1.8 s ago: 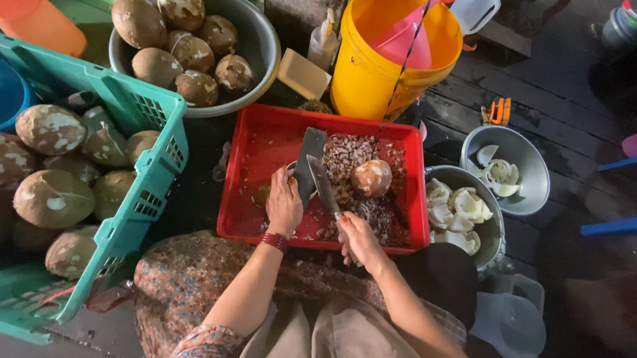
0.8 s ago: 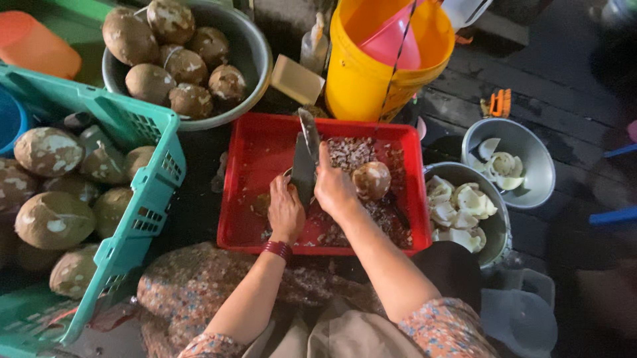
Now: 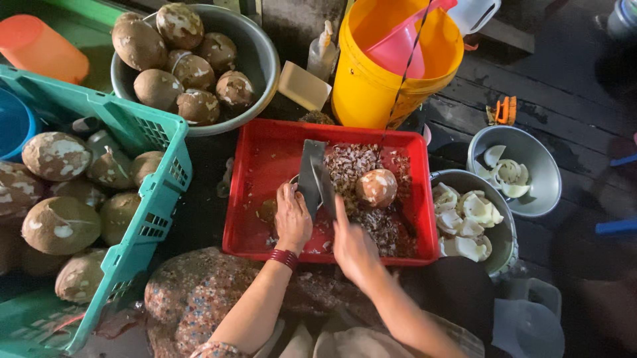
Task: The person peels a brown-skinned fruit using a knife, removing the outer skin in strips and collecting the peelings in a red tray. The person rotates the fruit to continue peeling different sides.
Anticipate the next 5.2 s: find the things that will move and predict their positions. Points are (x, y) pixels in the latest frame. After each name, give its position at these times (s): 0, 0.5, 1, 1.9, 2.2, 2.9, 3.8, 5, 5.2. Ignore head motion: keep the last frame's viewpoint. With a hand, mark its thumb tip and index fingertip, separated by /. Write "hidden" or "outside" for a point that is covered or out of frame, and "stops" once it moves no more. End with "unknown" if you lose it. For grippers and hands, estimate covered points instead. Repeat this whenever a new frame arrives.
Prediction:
steel kitchen knife: (325, 189) (327, 193) (326, 194) (328, 190) (315, 146) (321, 178) (315, 145) (315, 167) (319, 181)
right hand: (335, 226)/(344, 195) (337, 232)/(346, 198) (338, 233)/(346, 200) (340, 231)/(346, 197) (321, 174)/(330, 145) (331, 216)/(337, 182) (321, 173)/(332, 143) (345, 203)/(339, 181) (346, 236)/(338, 193)

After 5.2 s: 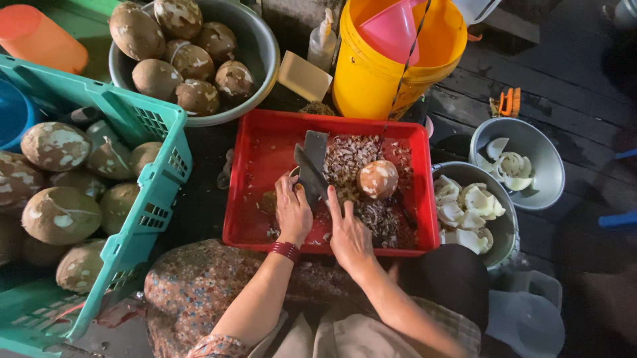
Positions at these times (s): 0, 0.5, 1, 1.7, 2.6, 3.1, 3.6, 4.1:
steel kitchen knife: (316, 175) (322, 197) (325, 199) (318, 164) (319, 181) (325, 193) (318, 184) (313, 170)
right hand: (343, 230)/(334, 187) (335, 241)/(333, 206) (348, 256)/(339, 213) (335, 209)/(330, 170) (338, 229)/(332, 189) (347, 242)/(338, 201) (346, 234)/(331, 191) (343, 223)/(326, 181)

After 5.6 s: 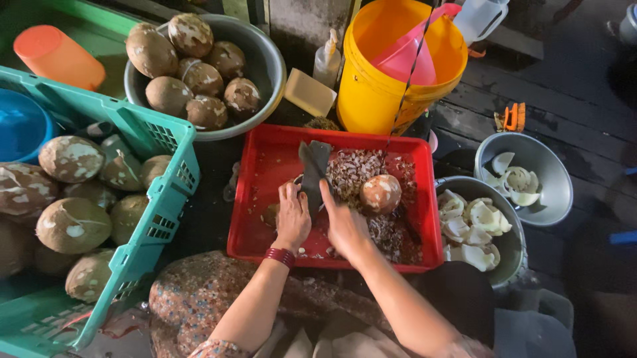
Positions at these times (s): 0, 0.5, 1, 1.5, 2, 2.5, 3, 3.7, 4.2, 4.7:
steel kitchen knife: (316, 171) (319, 174) (325, 192) (316, 185) (316, 183) (321, 187) (342, 219) (329, 198) stops
right hand: (338, 224)/(326, 181) (340, 226)/(329, 182) (342, 249)/(339, 202) (332, 238)/(327, 192) (333, 235)/(328, 190) (337, 242)/(332, 194) (363, 265)/(355, 224) (339, 227)/(342, 200) (343, 229)/(346, 207) (341, 230)/(347, 205)

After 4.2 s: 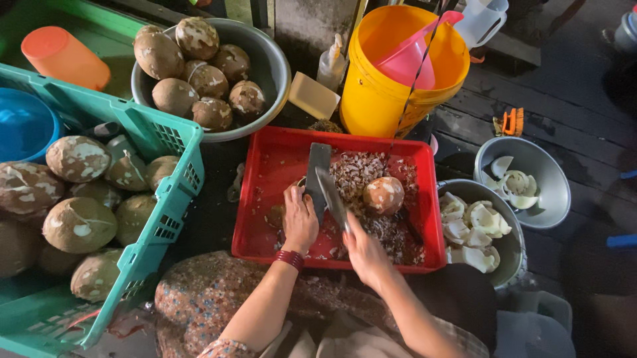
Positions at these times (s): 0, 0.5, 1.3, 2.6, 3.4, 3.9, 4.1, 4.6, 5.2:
steel kitchen knife: (333, 201) (335, 202) (325, 146) (330, 186) (320, 147) (322, 144) (330, 178) (334, 184) (338, 204)
right hand: (346, 232)/(350, 209) (345, 233)/(351, 207) (329, 168)/(335, 147) (339, 217)/(348, 193) (326, 170)/(335, 149) (327, 168)/(337, 147) (338, 208)/(347, 185) (347, 215)/(352, 194) (352, 236)/(358, 213)

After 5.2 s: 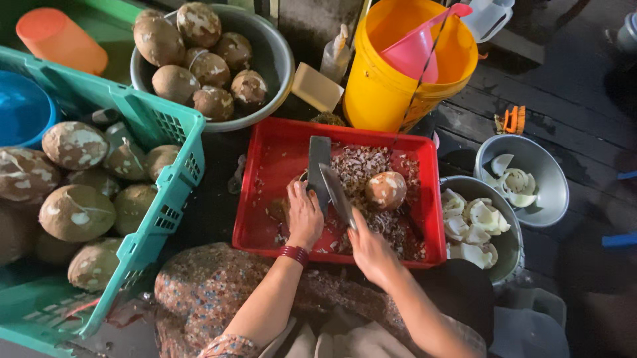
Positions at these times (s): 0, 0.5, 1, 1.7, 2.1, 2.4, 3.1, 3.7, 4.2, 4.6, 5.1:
steel kitchen knife: (338, 198) (335, 187) (325, 146) (337, 137) (326, 163) (324, 167) (326, 165) (328, 187) (328, 171) (322, 155) (320, 152)
right hand: (352, 230)/(358, 207) (345, 219)/(352, 195) (332, 175)/(338, 157) (343, 172)/(344, 156) (342, 214)/(335, 174) (338, 225)/(335, 181) (339, 217)/(337, 171) (345, 246)/(341, 198) (341, 227)/(340, 182) (334, 205)/(333, 161) (335, 207)/(332, 160)

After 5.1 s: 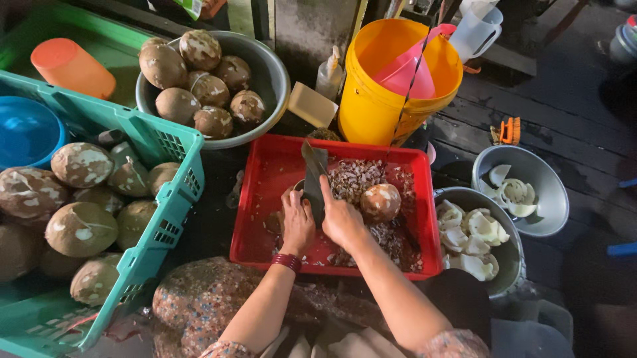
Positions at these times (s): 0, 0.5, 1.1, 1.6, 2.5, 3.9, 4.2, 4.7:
steel kitchen knife: (316, 167) (321, 176) (320, 167) (319, 175) (319, 207) (320, 206) (312, 174) (312, 173)
right hand: (331, 219)/(327, 174) (335, 230)/(331, 183) (334, 218)/(331, 174) (331, 227)/(329, 182) (337, 262)/(334, 216) (341, 264)/(336, 216) (329, 225)/(324, 180) (328, 225)/(324, 180)

